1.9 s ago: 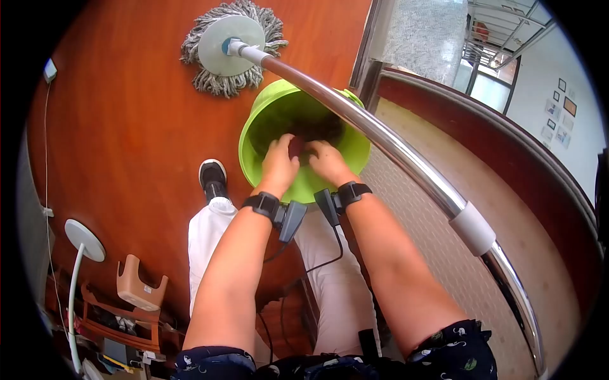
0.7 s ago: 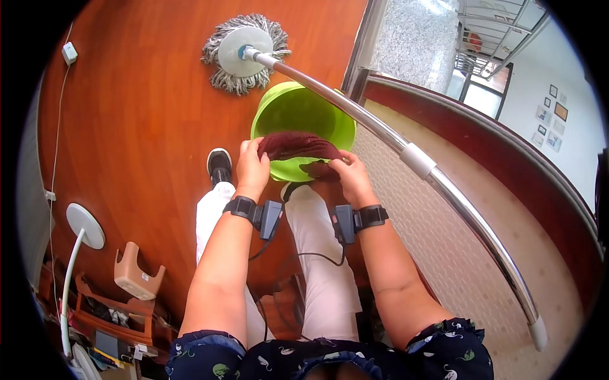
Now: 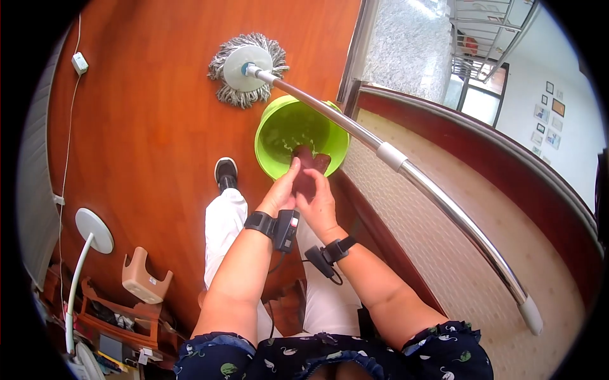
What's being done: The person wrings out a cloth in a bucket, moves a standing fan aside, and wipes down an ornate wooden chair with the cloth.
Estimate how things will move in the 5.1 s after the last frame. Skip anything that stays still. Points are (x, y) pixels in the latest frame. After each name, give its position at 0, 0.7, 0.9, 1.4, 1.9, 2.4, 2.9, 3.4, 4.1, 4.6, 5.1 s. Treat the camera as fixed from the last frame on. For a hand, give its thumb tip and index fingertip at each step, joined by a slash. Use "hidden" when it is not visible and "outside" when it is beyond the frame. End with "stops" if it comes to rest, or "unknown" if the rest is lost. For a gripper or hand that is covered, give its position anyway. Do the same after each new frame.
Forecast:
dark red cloth: (307, 169) (312, 177) (315, 174) (313, 163) (320, 184) (331, 192) (318, 183) (340, 228) (387, 377) outside (391, 332)
left hand: (296, 158)/(308, 162) (300, 161)/(314, 173) (318, 172)/(319, 182) (316, 184)/(307, 172) (328, 201)/(318, 196) (325, 198)/(328, 209) (335, 212)/(321, 209) (356, 256)/(333, 232) (405, 378)/(389, 359) outside (417, 337)/(396, 342)
right hand: (300, 193)/(308, 172) (330, 156)/(321, 139) (319, 152)/(317, 149) (316, 150)/(316, 151) (341, 178)/(330, 159) (338, 168)/(331, 165) (318, 169)/(322, 171) (343, 199)/(343, 196) outside/(454, 324) (465, 364)/(442, 364) (419, 309)/(409, 285)

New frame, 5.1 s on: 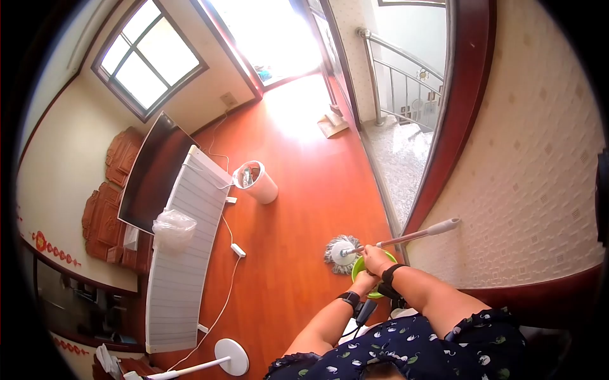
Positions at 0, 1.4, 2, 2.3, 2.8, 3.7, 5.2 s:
dark red cloth: (369, 271) (362, 273) (289, 317) (241, 361) outside hidden hidden
left hand: (385, 272)/(379, 279) (375, 280)/(365, 268) (300, 334)/(288, 325) (252, 370)/(233, 366) outside unknown
right hand: (360, 251)/(364, 253) (346, 258)/(348, 253) (287, 317)/(288, 313) (235, 361)/(240, 357) outside unknown

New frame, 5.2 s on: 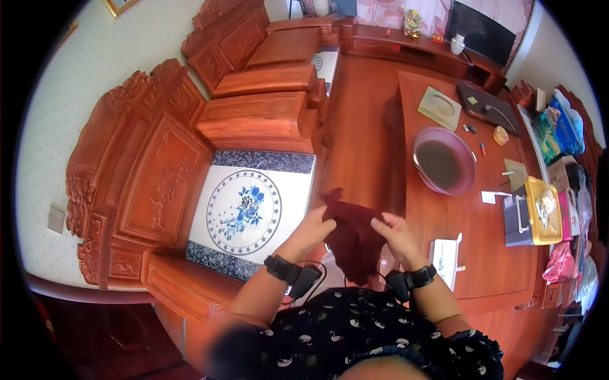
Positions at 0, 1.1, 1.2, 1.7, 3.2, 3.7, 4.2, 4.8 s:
dark red cloth: (354, 236) (284, 92) (288, 80) (294, 79) (305, 79) (291, 86) (284, 99) (280, 98)
left hand: (335, 226)/(348, 210) (265, 107)/(261, 111) (275, 89)/(269, 92) (288, 92)/(286, 91) (301, 77)/(296, 70) (290, 90)/(289, 85) (273, 99)/(274, 98) (273, 109)/(271, 110)
right hand: (373, 223)/(363, 218) (295, 70)/(293, 76) (297, 62)/(296, 68) (300, 68)/(299, 71) (307, 71)/(303, 85) (287, 71)/(280, 85) (278, 90)/(276, 99) (280, 88)/(272, 86)

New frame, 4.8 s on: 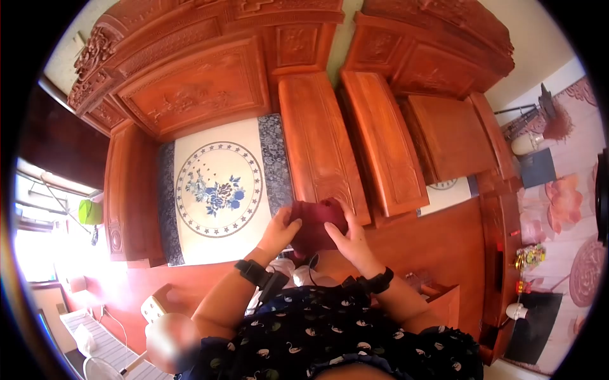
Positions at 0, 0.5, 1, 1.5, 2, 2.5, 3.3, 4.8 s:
dark red cloth: (316, 225) (279, 223) (187, 206) (174, 174) (183, 98) (227, 33) (169, 1) (115, 0)
left hand: (297, 221)/(299, 214) (268, 204)/(276, 195) (165, 204)/(173, 187) (122, 223)/(126, 225) (109, 197)/(103, 189) (120, 31)/(110, 10) (128, 26)/outside (118, 35)/(89, 30)
right hand: (327, 225)/(337, 201) (299, 219)/(295, 215) (194, 188)/(183, 193) (178, 153)/(176, 157) (188, 75)/(191, 78) (223, 20)/(237, 25) (160, 23)/(161, 18) (104, 12)/(113, 5)

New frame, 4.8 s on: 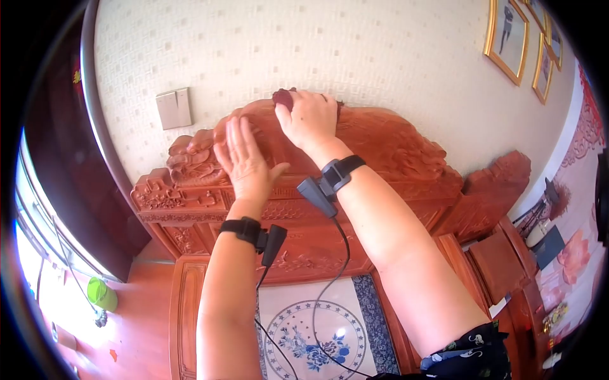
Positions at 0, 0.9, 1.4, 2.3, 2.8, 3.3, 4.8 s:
dark red cloth: (300, 100) (334, 150) (284, 126) (320, 118) (367, 114) (310, 138) (332, 172)
left hand: (284, 166)/(243, 118) (241, 172)/(220, 118) stops
right hand: (278, 105)/(289, 104) (315, 189)/(310, 158) (270, 161)/(270, 136) (299, 149)/(305, 127) (346, 129)/(355, 119) (311, 151)/(310, 135) (338, 185)/(339, 185)

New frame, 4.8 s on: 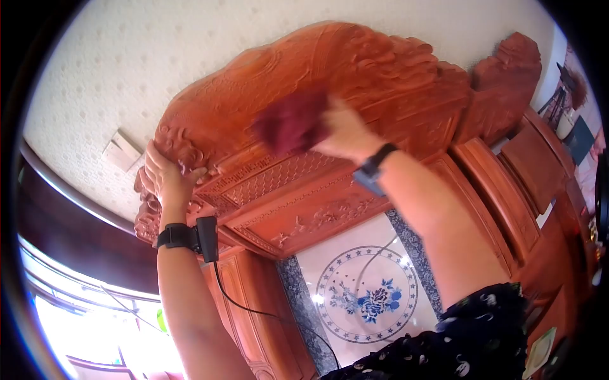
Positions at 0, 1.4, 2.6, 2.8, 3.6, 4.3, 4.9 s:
dark red cloth: (292, 123) (268, 152) (355, 131) (302, 151) (410, 120) (258, 172) (378, 126)
right hand: (306, 134)/(307, 134) (279, 180)/(261, 162) (357, 114)/(373, 109) (285, 146)/(303, 130) (412, 111)/(419, 100) (251, 196)/(257, 195) (353, 138)/(365, 123)

